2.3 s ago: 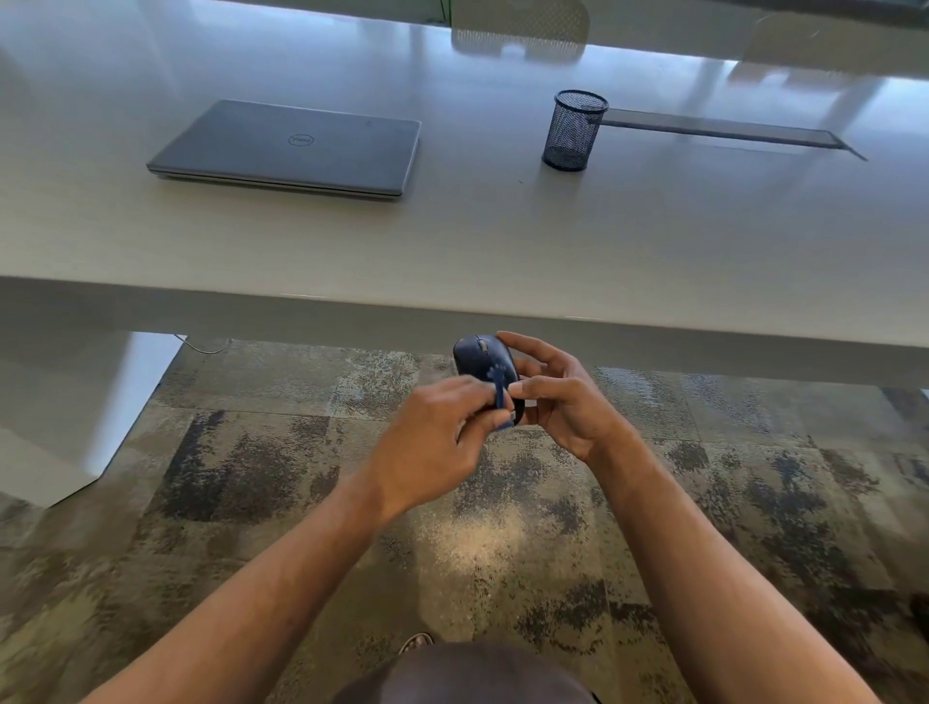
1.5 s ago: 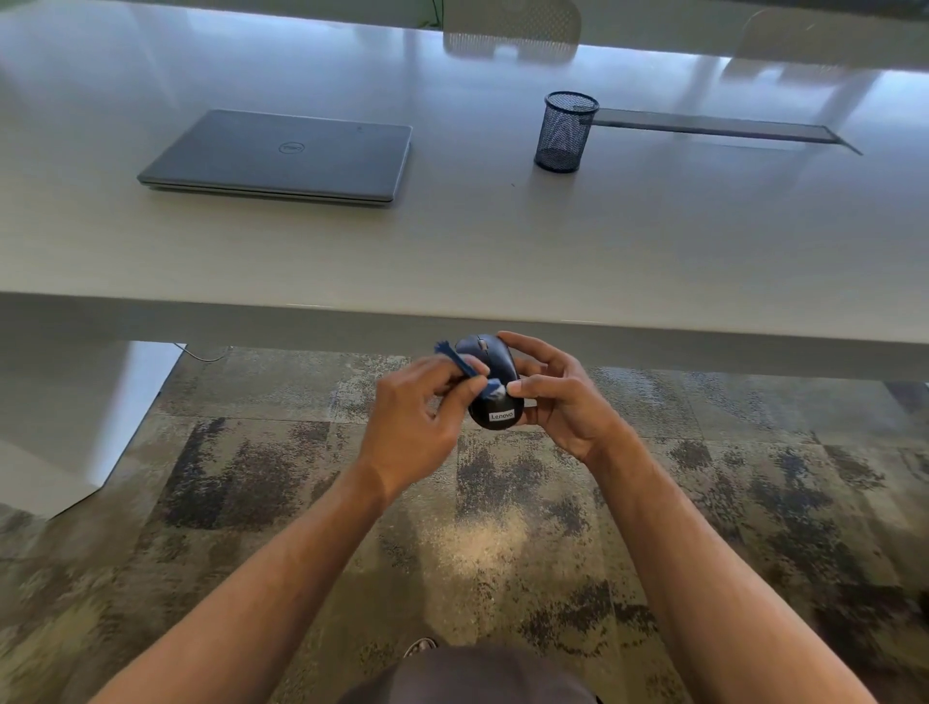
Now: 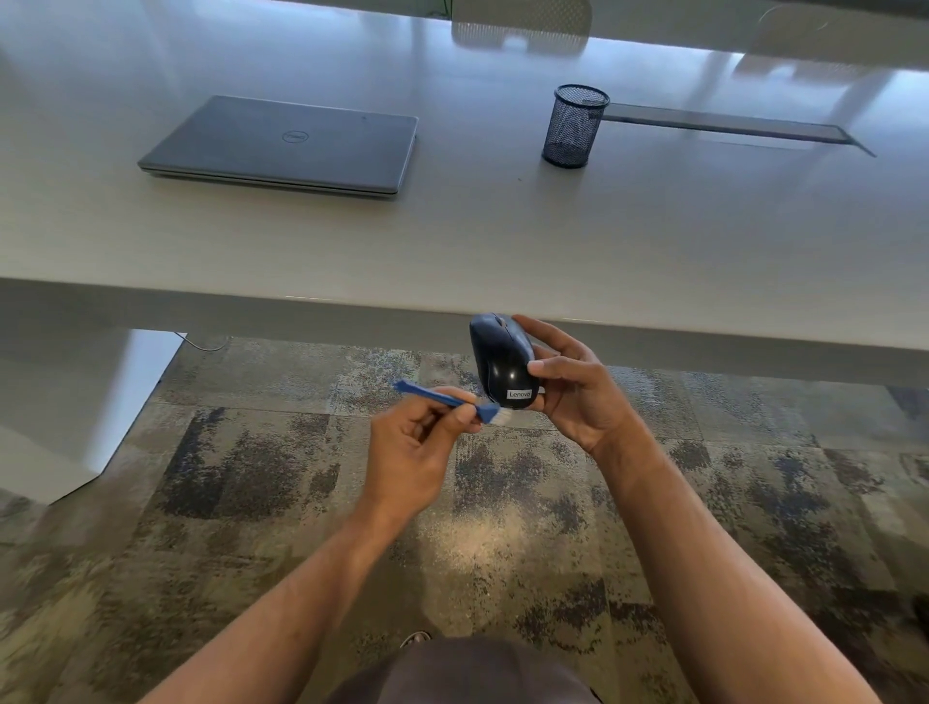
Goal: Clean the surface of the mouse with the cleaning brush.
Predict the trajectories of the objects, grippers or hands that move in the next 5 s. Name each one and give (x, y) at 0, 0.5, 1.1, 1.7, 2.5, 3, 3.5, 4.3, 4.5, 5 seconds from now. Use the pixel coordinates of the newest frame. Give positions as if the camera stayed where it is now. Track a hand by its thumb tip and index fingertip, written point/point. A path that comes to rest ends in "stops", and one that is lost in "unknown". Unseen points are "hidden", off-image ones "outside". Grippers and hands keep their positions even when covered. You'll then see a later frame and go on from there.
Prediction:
black computer mouse: (504, 360) (497, 362) (504, 352) (499, 356) (492, 384) (494, 371) (494, 374) (493, 410) (494, 418) (493, 448)
blue cleaning brush: (447, 401) (431, 350) (453, 393) (471, 391) (463, 341) (492, 418) (492, 425) (468, 363) (447, 355) (474, 368)
left hand: (467, 411)/(472, 396) (451, 356)/(457, 340) (472, 399)/(466, 380) (493, 398)/(491, 377) (474, 349)/(482, 325) (502, 427)/(506, 408) (498, 425)/(506, 408) (481, 372)/(488, 356) (462, 361)/(464, 350) (483, 377)/(490, 365)
right hand: (528, 372)/(509, 325) (521, 373)/(508, 325) (523, 367)/(511, 317) (517, 369)/(512, 320) (510, 395)/(501, 341) (513, 385)/(507, 335) (510, 389)/(508, 338) (506, 424)/(501, 364) (511, 436)/(505, 373) (507, 470)/(502, 399)

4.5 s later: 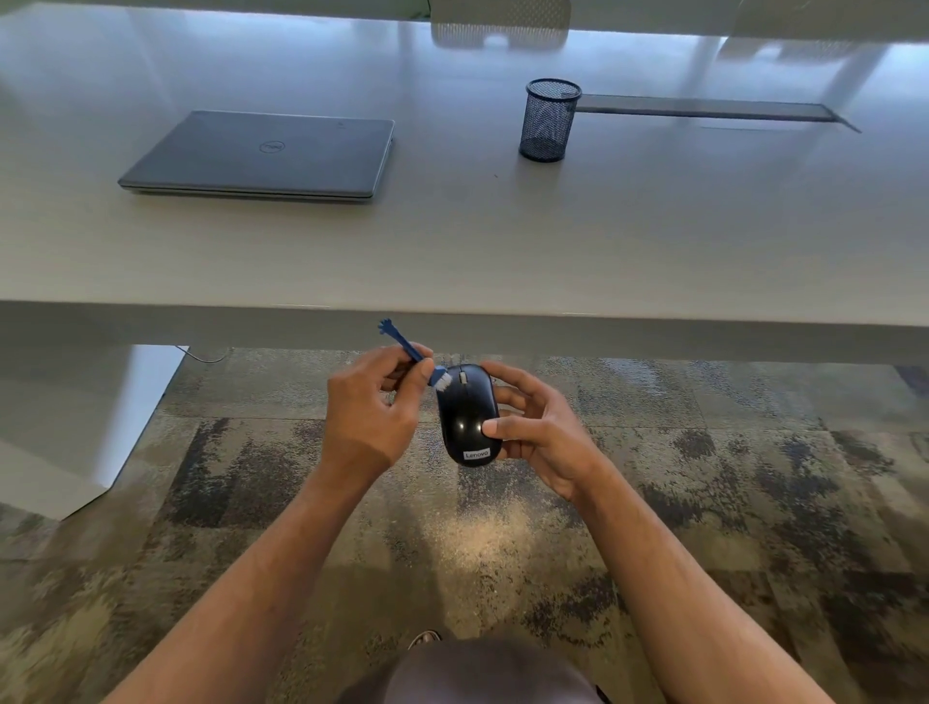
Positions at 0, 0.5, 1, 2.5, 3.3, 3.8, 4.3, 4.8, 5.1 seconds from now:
black computer mouse: (469, 415) (468, 444) (469, 465) (479, 458) (496, 448) (489, 449) (489, 448) (494, 442) (489, 439)
blue cleaning brush: (415, 354) (443, 366) (475, 371) (469, 352) (452, 350) (444, 346) (441, 347) (450, 360) (462, 350)
left hand: (431, 360)/(432, 349) (453, 374)/(459, 362) (482, 381)/(490, 377) (472, 367)/(488, 352) (458, 363)/(469, 346) (453, 360)/(461, 345) (453, 358)/(459, 344) (466, 366)/(475, 367) (470, 359)/(477, 348)
right hand: (485, 432)/(480, 370) (481, 466)/(477, 396) (481, 483)/(476, 410) (500, 478)/(493, 407) (514, 470)/(506, 401) (508, 472)/(499, 401) (505, 470)/(499, 400) (510, 463)/(505, 396) (505, 461)/(502, 394)

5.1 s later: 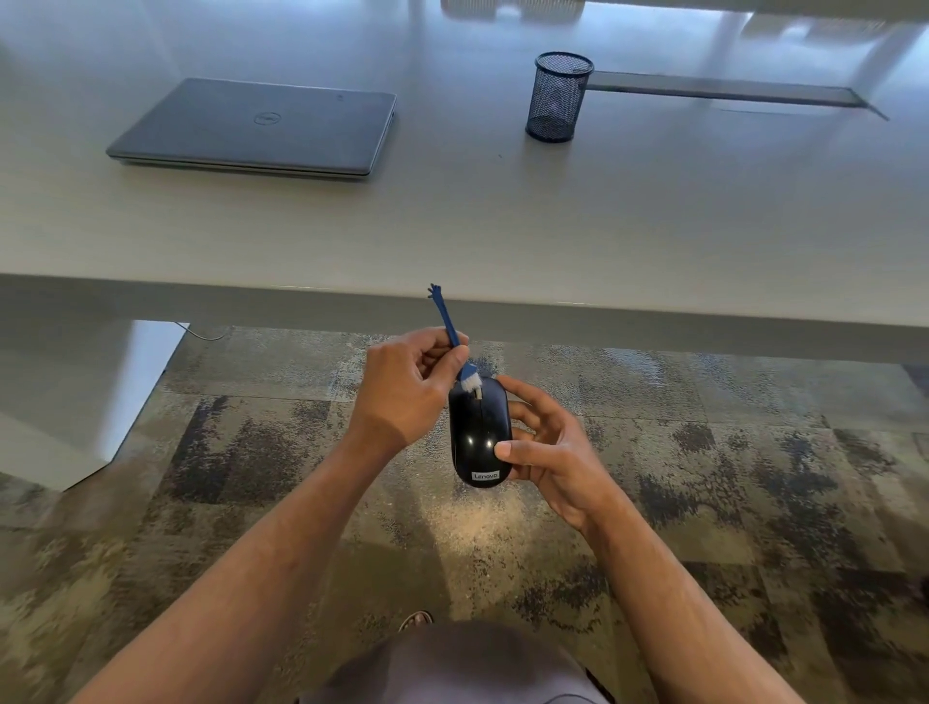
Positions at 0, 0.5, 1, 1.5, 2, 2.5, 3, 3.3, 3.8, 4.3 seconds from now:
blue cleaning brush: (454, 338) (467, 334) (468, 336) (473, 342) (474, 341) (472, 341) (470, 342) (472, 336) (466, 333) (462, 333)
left hand: (463, 348)/(470, 337) (469, 349)/(482, 332) (467, 351)/(481, 336) (472, 353)/(489, 340) (471, 352)/(487, 341) (470, 353)/(486, 340) (470, 355)/(484, 339) (472, 350)/(488, 335) (468, 346)/(484, 332) (466, 348)/(479, 333)

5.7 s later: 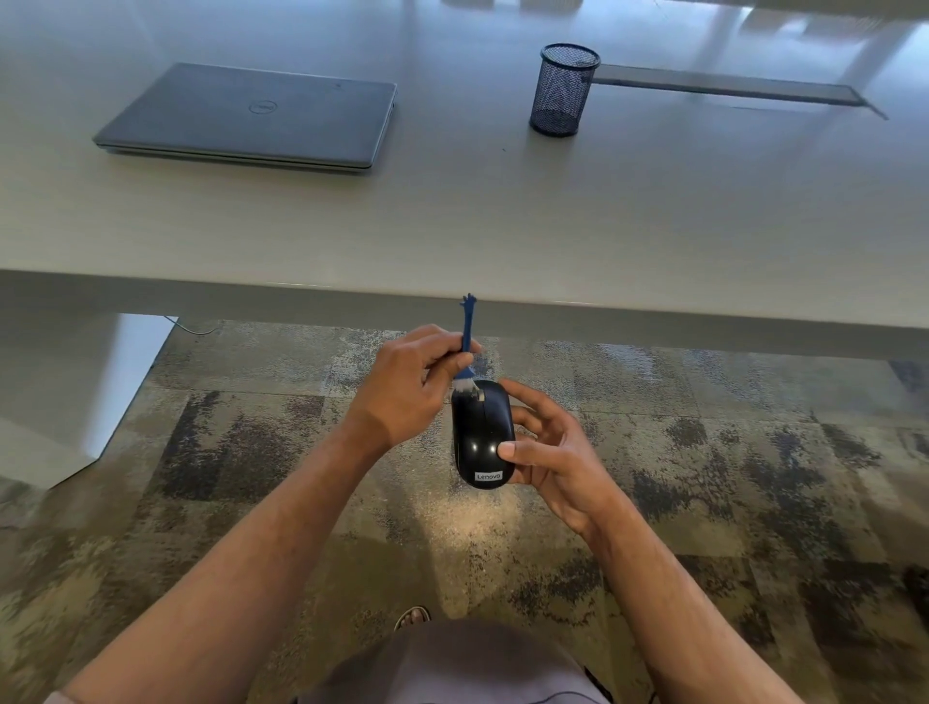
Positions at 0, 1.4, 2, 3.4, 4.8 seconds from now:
blue cleaning brush: (466, 343) (480, 354) (480, 355) (454, 334) (483, 358)
left hand: (462, 354)/(476, 341) (476, 363)/(490, 349) (475, 365)/(488, 353) (455, 349)/(469, 333) (479, 369)/(492, 357)

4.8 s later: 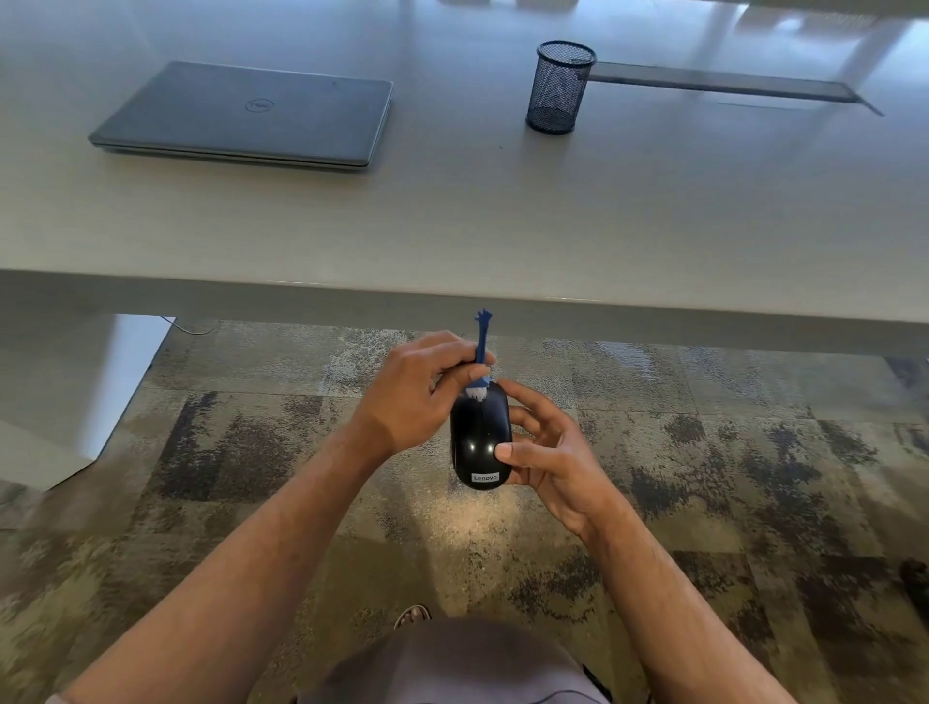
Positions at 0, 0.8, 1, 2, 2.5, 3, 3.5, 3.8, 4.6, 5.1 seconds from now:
left hand: (477, 365)/(490, 354) (464, 355)/(478, 343) (482, 362)/(496, 351) (460, 357)/(474, 345) (461, 360)/(475, 348) (467, 368)/(480, 357) (469, 375)/(482, 363) (464, 367)/(477, 351) (477, 373)/(491, 362) (480, 372)/(493, 359)

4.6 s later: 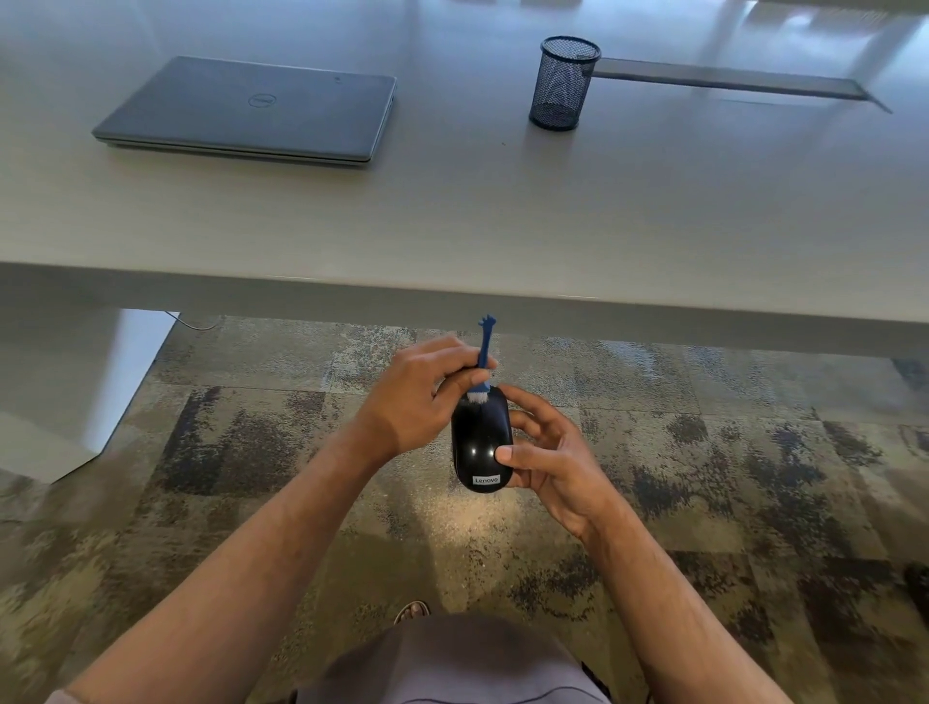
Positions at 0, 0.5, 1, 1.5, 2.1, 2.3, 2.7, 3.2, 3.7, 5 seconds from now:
black computer mouse: (482, 438) (482, 439) (482, 441) (483, 442) (479, 450) (480, 450) (475, 449) (474, 450) (476, 450) (467, 455)
blue cleaning brush: (482, 360) (482, 356) (461, 350) (431, 349) (438, 346) (440, 336) (460, 352) (464, 338) (448, 340) (473, 356)
left hand: (477, 370)/(490, 358) (479, 368)/(493, 356) (459, 362)/(471, 348) (438, 366)/(447, 351) (447, 360)/(457, 351) (451, 347)/(458, 337) (468, 363)/(475, 360) (469, 349)/(479, 346) (455, 350)/(460, 347) (481, 366)/(482, 366)
right hand: (496, 458)/(496, 391) (495, 458)/(495, 392) (495, 459)/(496, 393) (496, 462)/(497, 395) (495, 474)/(491, 401) (499, 472)/(493, 400) (490, 471)/(486, 399) (492, 471)/(487, 399) (492, 474)/(488, 400) (480, 480)/(480, 406)

